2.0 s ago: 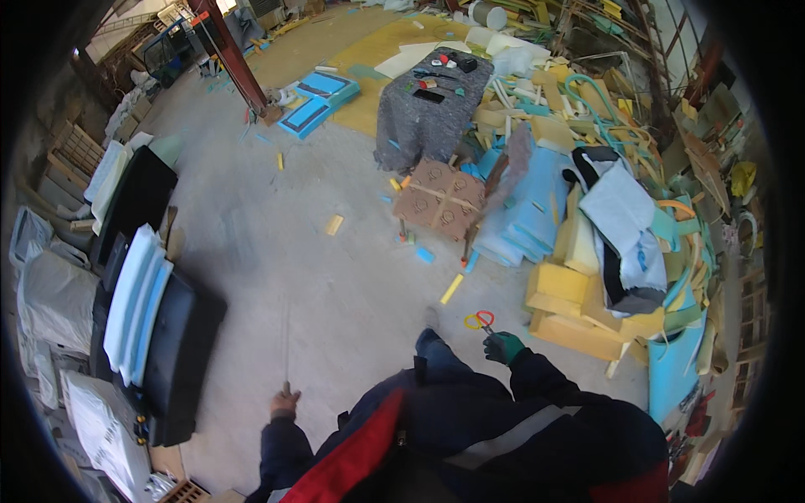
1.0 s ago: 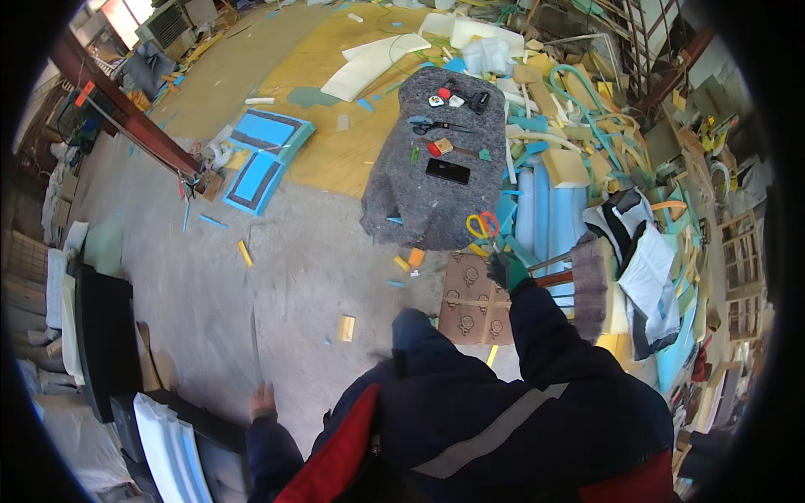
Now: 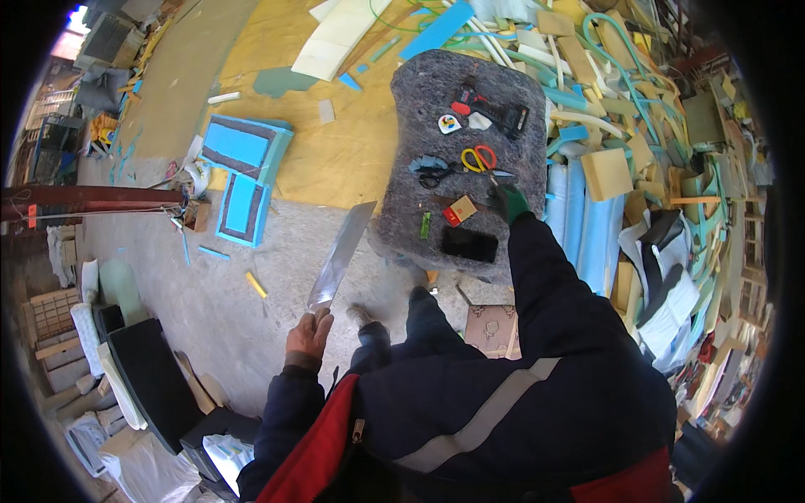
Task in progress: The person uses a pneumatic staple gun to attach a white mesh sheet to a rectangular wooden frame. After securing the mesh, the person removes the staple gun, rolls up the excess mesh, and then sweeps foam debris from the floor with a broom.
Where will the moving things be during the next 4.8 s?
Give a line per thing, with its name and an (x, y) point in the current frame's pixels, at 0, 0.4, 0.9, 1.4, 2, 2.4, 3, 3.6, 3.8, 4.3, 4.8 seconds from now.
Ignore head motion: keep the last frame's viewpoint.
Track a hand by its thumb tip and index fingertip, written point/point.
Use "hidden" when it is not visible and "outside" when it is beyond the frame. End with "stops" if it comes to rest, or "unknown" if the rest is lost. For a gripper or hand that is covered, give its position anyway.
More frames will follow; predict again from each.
red and yellow scissors: (483, 163) (482, 146) (449, 148) (313, 207) (251, 200) (229, 181) (224, 210) (224, 207) (225, 202) (224, 193) (224, 193)
long knife with wooden handle: (340, 260) (297, 284) (295, 379) (249, 349) (196, 322) (156, 264) (162, 191) (174, 191) stops
left hand: (331, 317)/(318, 325) (296, 331)/(290, 339) (304, 397)/(305, 409) (250, 368)/(254, 377) (191, 336)/(195, 347) (150, 277)/(150, 282) (150, 202)/(152, 201) (163, 200)/(163, 199) stops
right hand: (495, 188)/(492, 185) (495, 169)/(490, 170) (447, 178)/(446, 178) (294, 223)/(295, 228) (228, 204)/(231, 208) (205, 189)/(208, 191) (206, 214)/(209, 218) (209, 208)/(211, 211) (209, 209)/(211, 213) (222, 228)/(225, 233) (225, 242)/(227, 245)

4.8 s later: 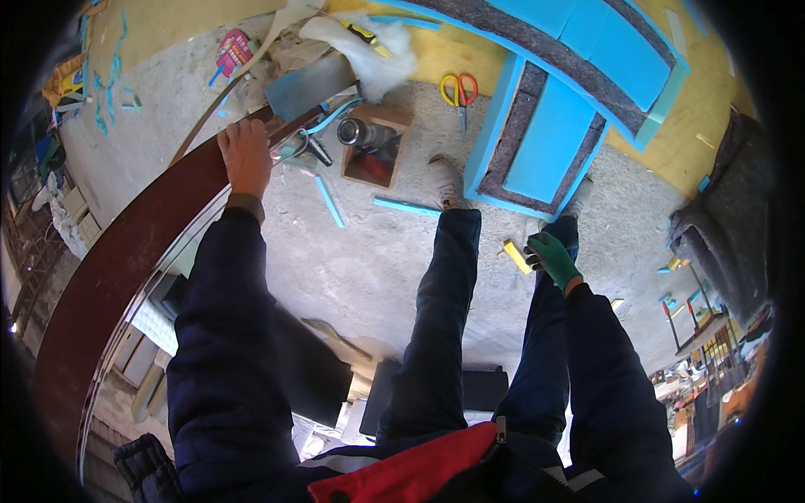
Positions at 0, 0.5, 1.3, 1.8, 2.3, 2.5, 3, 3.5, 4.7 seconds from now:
left hand: (266, 140)/(261, 134) (296, 177)/(282, 162) (408, 373)/(407, 366) (378, 387)/(376, 382) (394, 389)/(393, 384) (425, 406)/(425, 398) (436, 427)/(433, 421) (404, 401)/(402, 395) (412, 411)/(412, 406)
right hand: (530, 240)/(528, 241) (545, 258)/(539, 256) (688, 360)/(684, 352) (612, 392)/(610, 386) (629, 409)/(628, 399) (630, 398)/(628, 389) (622, 395)/(620, 391) (551, 430)/(549, 425) (577, 401)/(577, 394)

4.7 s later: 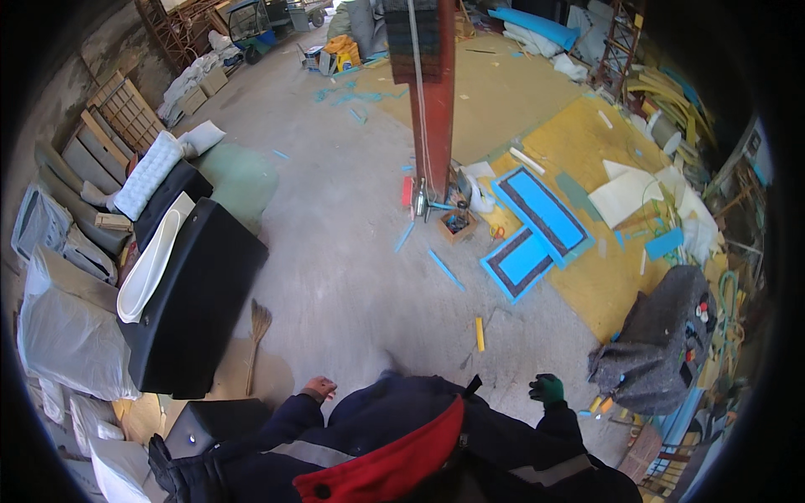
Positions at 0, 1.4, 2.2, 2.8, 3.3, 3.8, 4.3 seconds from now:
left hand: (332, 384)/(331, 385) (341, 222)/(334, 226) (435, 299)/(431, 295) (508, 360)/(513, 354) (600, 484)/(599, 482) (569, 474)/(566, 469) (540, 483)/(533, 476)
right hand: (538, 379)/(536, 378) (471, 404)/(465, 406) (421, 478)/(420, 475) outside outside outside outside

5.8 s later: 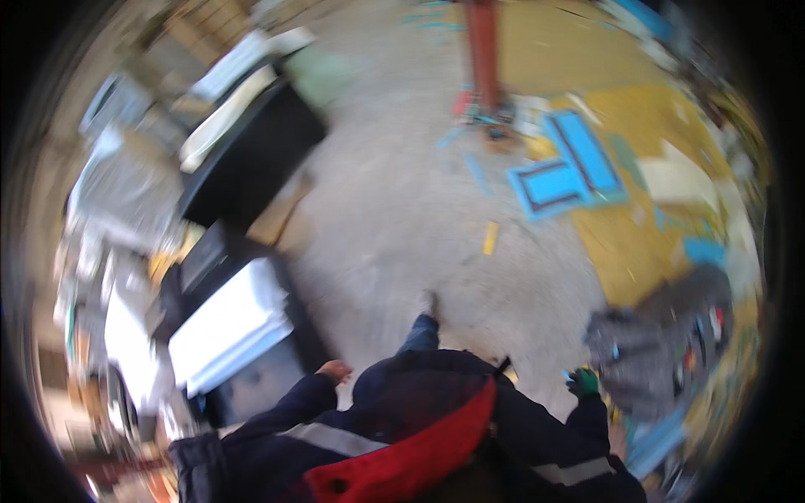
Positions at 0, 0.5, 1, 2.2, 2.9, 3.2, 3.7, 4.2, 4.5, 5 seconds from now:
straw broom: (292, 207) (292, 207) (292, 207) (295, 209) (294, 174) (322, 160) (426, 238) (479, 342) (455, 385) (463, 441)
left hand: (346, 377)/(345, 373) (333, 290)/(335, 295) (301, 230)/(301, 235) (212, 243)/(208, 256) (212, 245)/(206, 253) (215, 261)/(208, 265) (246, 250)/(247, 254) (317, 243)/(314, 247) (350, 234)/(346, 237) (353, 275)/(347, 272)
right hand: (563, 383)/(568, 379) (508, 271)/(504, 260) (468, 165)/(469, 164) (290, 226)/(293, 221) (292, 180)/(296, 171) (320, 173)/(334, 169) (399, 260)/(408, 269) (448, 344)/(447, 349) (427, 379)/(423, 382) (446, 427)/(441, 429)

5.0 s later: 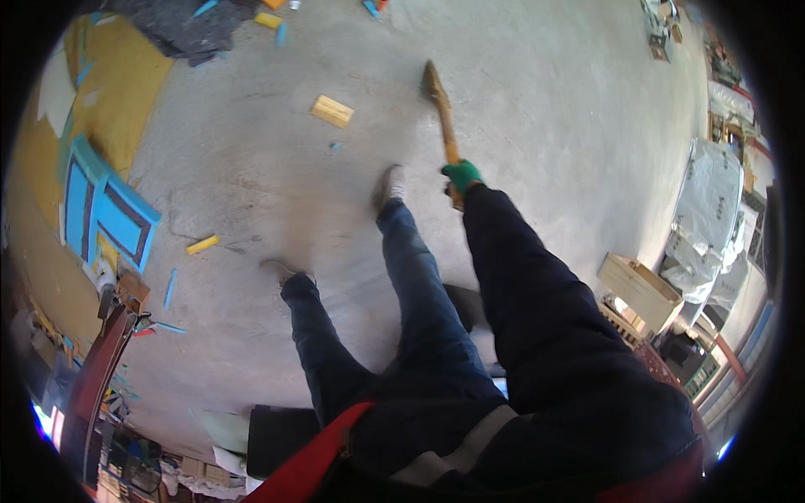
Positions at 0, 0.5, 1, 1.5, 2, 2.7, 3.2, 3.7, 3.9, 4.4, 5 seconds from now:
straw broom: (447, 128) (512, 160) (448, 187) (475, 9) outside (443, 29) outside (317, 89) (371, 92) (305, 198) outside
flat pale yellow foam piece: (332, 111) (332, 111) (332, 111) (332, 111) (332, 111) (332, 111) (332, 111) (332, 111) (332, 111) (237, 220) (217, 309)
long yellow foam strip: outside outside outside outside outside (373, 64) (353, 74) (353, 74) (353, 74) (249, 221) (215, 298)
small blue foam block: outside outside outside outside (394, 58) (315, 228) stops
blue foam sliver: (280, 35) (280, 35) (280, 35) (280, 35) (280, 35) (280, 35) (280, 35) (227, 80) (167, 105) stops
small blue foam scrap: (371, 8) (371, 8) (371, 8) (371, 8) (371, 8) (371, 8) (371, 8) (250, 112) (203, 184) (195, 201) (195, 201)
small green foam scrap: hidden hidden hidden outside outside outside (300, 60) (222, 171) (199, 218) (205, 329) (205, 329)
left hand: (321, 414)/(325, 413) (335, 407)/(336, 411) (324, 412)/(326, 417) (371, 390)/(373, 396) (433, 351)/(434, 360) (454, 368)/(452, 372) (462, 365)/(463, 374) (461, 366)/(466, 373) (455, 369)/(461, 376) (434, 377)/(437, 379) (462, 348)/(472, 344)
right hand: (437, 172)/(444, 174) (496, 203)/(498, 206) (474, 240)/(475, 238) (493, 53)/(500, 52) (542, 18)/(543, 17) (505, 62)/(502, 56) (393, 23)/(399, 29) (387, 109)/(390, 97) (423, 133)/(430, 126) (361, 213)/(369, 199) (322, 17)/(331, 16)

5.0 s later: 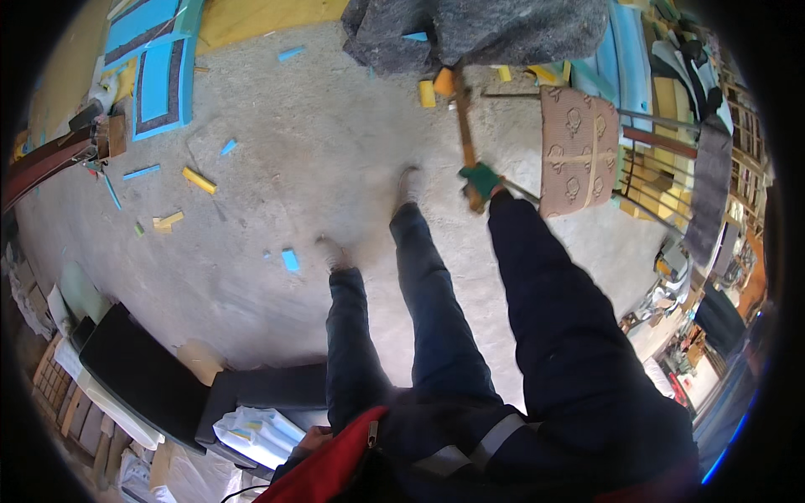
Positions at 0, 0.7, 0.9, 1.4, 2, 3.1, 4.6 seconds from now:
straw broom: (467, 136) (440, 185) (439, 189) (317, 213) outside outside hidden
orange foam block: (444, 82) (169, 206) (168, 193) stops
small yellow foam block: (426, 93) (250, 167) (250, 180) stops
left hand: (335, 434)/(340, 434) (355, 424)/(356, 423) (360, 419)/(362, 420) (369, 410)/(370, 411) (265, 300)/(273, 311) (231, 113)/(237, 133) (257, 62)/(266, 83)
right hand: (461, 175)/(465, 176) (495, 233)/(499, 217) (497, 251)/(500, 236) (381, 245)/(382, 229) (352, 10)/(359, 12) outside unknown

